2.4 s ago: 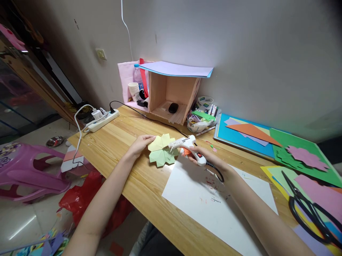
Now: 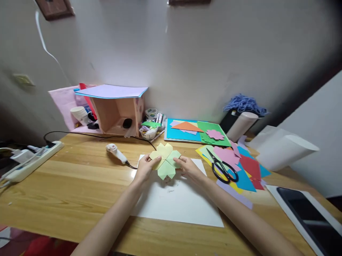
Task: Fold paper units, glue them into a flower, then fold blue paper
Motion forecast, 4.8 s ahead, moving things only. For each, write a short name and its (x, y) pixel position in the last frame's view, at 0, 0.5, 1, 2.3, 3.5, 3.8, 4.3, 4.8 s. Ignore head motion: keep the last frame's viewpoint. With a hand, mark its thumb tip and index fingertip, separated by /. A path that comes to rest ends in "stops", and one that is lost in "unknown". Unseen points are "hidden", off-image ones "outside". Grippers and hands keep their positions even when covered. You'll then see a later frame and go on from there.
yellow and green folded paper flower: (165, 161) (171, 166) (171, 168) (175, 184) (171, 164) stops
left hand: (162, 157)/(160, 154) (172, 165)/(168, 167) (173, 167)/(169, 168) (175, 180)/(172, 179) (171, 163)/(169, 166) stops
right hand: (175, 158)/(172, 163) (174, 166)/(173, 167) (174, 166)/(172, 166) (172, 168)/(175, 171) (173, 167)/(171, 162) (171, 171)/(171, 168) stops

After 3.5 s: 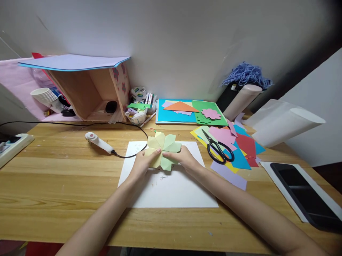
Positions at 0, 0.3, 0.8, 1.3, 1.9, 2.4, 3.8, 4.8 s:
yellow and green folded paper flower: (162, 151) (162, 155) (161, 154) (160, 153) (160, 153) (159, 150) (157, 149) (156, 149)
left hand: (162, 150)/(161, 152) (163, 150)/(160, 154) (163, 151)/(161, 153) (162, 151)/(160, 153) (163, 153)/(160, 151) (161, 151)/(158, 149) (159, 148)/(156, 144) (158, 148)/(155, 145)
right hand: (164, 154)/(162, 148) (162, 158)/(162, 154) (162, 156)/(162, 154) (163, 157)/(162, 156) (163, 156)/(162, 154) (163, 160)/(162, 159) (163, 161)/(161, 163) (164, 152)/(161, 159)

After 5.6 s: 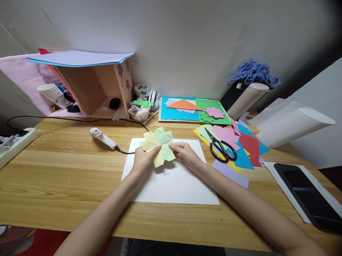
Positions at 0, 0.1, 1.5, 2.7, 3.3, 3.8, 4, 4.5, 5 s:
yellow and green folded paper flower: (159, 146) (158, 145) (160, 147) (162, 143) (154, 137) (155, 137) (155, 137) stops
left hand: (161, 145)/(159, 142) (160, 145)/(157, 142) (163, 146)/(161, 142) (153, 137)/(165, 138) (159, 143)/(159, 138) (161, 145)/(161, 140) (161, 145)/(161, 141) (164, 147)/(161, 140) (164, 147)/(161, 142)
right hand: (169, 145)/(166, 150) (170, 144)/(168, 143) (172, 145)/(172, 149) (178, 149)/(168, 149) (168, 146)/(167, 148) (170, 145)/(170, 149) stops

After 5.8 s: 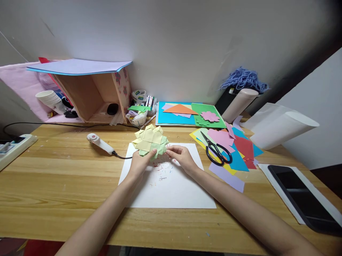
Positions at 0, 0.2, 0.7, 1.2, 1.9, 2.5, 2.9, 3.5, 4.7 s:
yellow and green folded paper flower: (151, 142) (152, 143) (153, 143) (153, 143) (155, 143) (154, 144) (155, 144) (156, 144) (156, 153)

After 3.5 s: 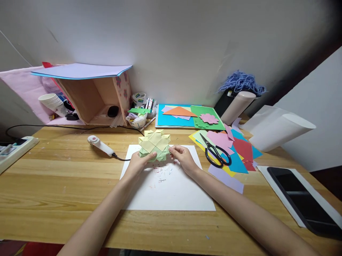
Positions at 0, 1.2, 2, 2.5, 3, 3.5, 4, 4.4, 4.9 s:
yellow and green folded paper flower: (155, 146) (155, 154) (156, 154) (156, 154) (157, 154) (157, 154) (158, 152) (160, 148) (161, 146)
left hand: (158, 153)/(156, 149) (155, 152)/(151, 150) (153, 151)/(150, 149) (152, 149)/(150, 149) (149, 146)/(146, 153) (148, 146)/(148, 147) (151, 148)/(149, 144) (150, 146)/(146, 143) (153, 149)/(149, 144)
right hand: (169, 148)/(170, 155) (165, 156)/(162, 155) (166, 155)/(163, 154) (166, 154)/(163, 154) (166, 154)/(164, 153) (166, 154)/(165, 155) (167, 153)/(165, 153) (169, 150)/(169, 152) (170, 149)/(169, 151)

